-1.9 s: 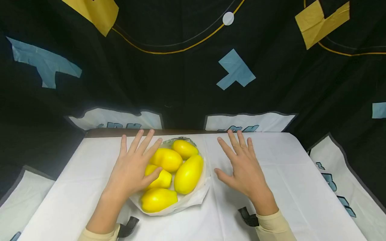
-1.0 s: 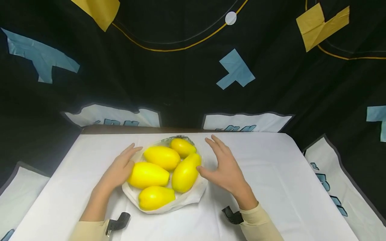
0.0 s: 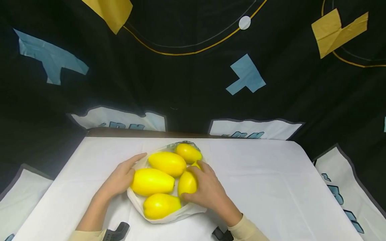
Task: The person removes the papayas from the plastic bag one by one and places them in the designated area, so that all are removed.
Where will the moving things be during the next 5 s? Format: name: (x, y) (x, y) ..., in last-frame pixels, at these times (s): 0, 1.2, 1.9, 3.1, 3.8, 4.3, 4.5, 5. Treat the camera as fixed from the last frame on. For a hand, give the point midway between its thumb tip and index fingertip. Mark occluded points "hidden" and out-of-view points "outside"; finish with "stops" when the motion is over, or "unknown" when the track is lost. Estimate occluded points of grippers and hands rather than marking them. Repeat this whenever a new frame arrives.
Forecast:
yellow papaya: (189, 181) (204, 166) (227, 158) (230, 157) (228, 153) stops
right hand: (180, 181) (193, 166) (218, 157) (219, 150) (183, 154) (181, 157) (182, 157) (187, 156)

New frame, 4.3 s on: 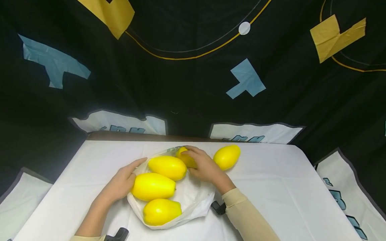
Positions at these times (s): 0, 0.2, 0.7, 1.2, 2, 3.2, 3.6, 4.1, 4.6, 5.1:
small yellow papaya: (188, 158) (189, 158) (193, 160) (210, 153) (250, 152) (251, 160) (256, 165) stops
right hand: (182, 160) (182, 160) (188, 159) (205, 152) (245, 149) (237, 151) (210, 151) (187, 155) (177, 153) (167, 162)

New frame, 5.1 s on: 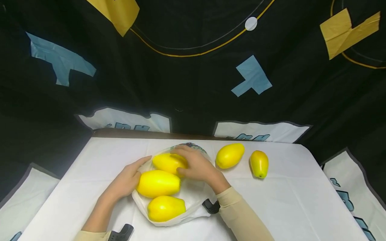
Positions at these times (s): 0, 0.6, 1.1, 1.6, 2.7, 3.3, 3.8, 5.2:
yellow papaya: (171, 164) (171, 164) (176, 163) (187, 158) (230, 147) (250, 144) (269, 145) (284, 163)
right hand: (171, 160) (170, 164) (175, 163) (185, 158) (228, 147) (247, 144) (265, 145) (280, 160)

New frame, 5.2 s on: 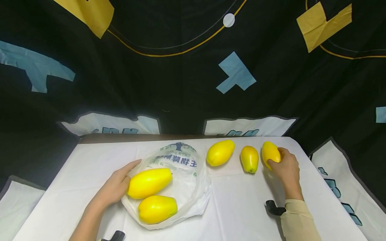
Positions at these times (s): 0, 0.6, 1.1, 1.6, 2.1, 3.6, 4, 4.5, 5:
large yellow papaya: (149, 183) (149, 183) (149, 183) (149, 183) (149, 183) (149, 186) (155, 183) (170, 169) (194, 156)
right hand: (269, 154) (256, 148) (231, 143) (206, 140) (181, 145) (146, 183) (151, 182) (167, 169) (191, 156)

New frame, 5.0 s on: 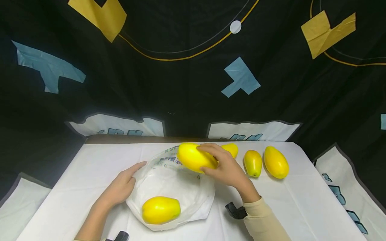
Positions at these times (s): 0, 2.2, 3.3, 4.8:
large yellow papaya: (198, 158) (289, 149) (301, 170) (299, 173)
right hand: (195, 157) (287, 145) (299, 164) (245, 146)

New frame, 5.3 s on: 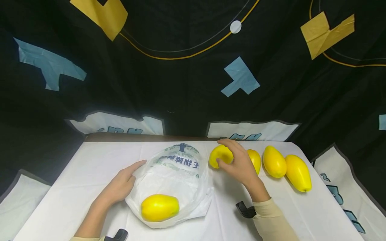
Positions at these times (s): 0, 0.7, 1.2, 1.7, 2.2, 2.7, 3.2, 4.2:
yellow papaya: (160, 208) (160, 208) (160, 208) (160, 208) (162, 207) (178, 188) (209, 174) hidden
right hand: (213, 150) (179, 160) (157, 181) (152, 203) (154, 206) (171, 188) (202, 173) unknown

